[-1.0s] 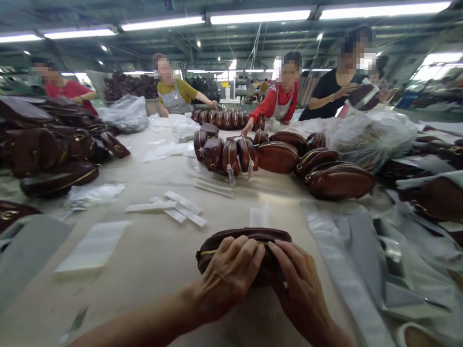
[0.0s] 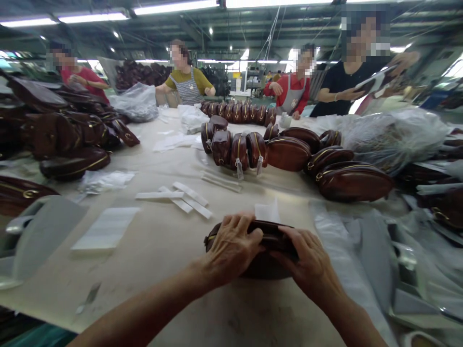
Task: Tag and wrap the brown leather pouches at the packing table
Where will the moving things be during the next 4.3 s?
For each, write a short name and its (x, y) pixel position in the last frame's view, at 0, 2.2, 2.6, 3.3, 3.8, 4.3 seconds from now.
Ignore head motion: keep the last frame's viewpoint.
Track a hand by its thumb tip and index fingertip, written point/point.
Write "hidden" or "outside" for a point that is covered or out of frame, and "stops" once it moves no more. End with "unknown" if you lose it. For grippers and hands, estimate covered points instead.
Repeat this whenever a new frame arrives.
brown leather zip pouch: (253, 249) hidden hidden hidden (255, 266) (252, 243)
brown leather zip pouch: (354, 182) (373, 144) (353, 169) (340, 185) stops
right hand: (274, 250)/(279, 229) (388, 135)/(381, 124) (364, 159)/(350, 152) unknown

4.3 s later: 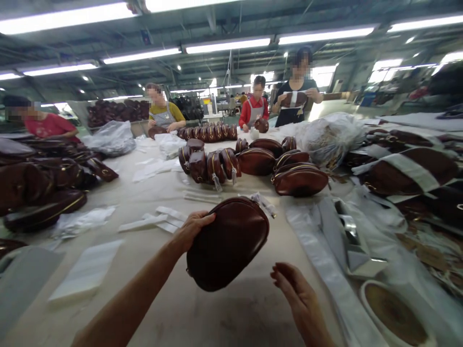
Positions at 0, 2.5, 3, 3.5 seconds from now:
brown leather zip pouch: (228, 242) (225, 217) (230, 217) (231, 215)
left hand: (220, 217)/(220, 221) (208, 214)/(215, 214) (217, 218)/(222, 215) (215, 217)/(222, 212)

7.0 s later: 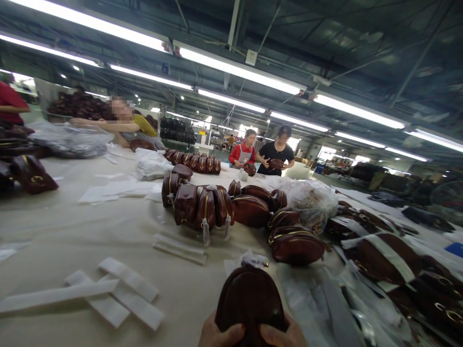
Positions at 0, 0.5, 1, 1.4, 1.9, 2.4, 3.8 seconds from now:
brown leather zip pouch: hidden (250, 307) (250, 307) (250, 308) (250, 309) (250, 309) outside

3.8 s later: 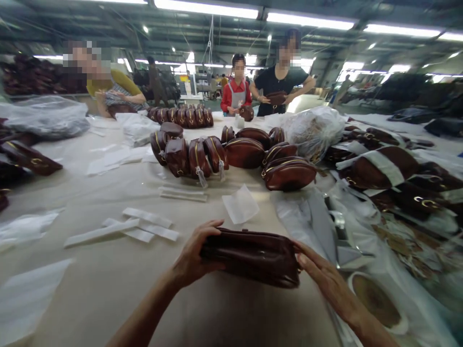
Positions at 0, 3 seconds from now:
brown leather zip pouch: (251, 256) (240, 247)
left hand: (224, 264)/(222, 234) (225, 244)/(222, 232)
right hand: (294, 260)/(284, 240) (254, 253)/(252, 230)

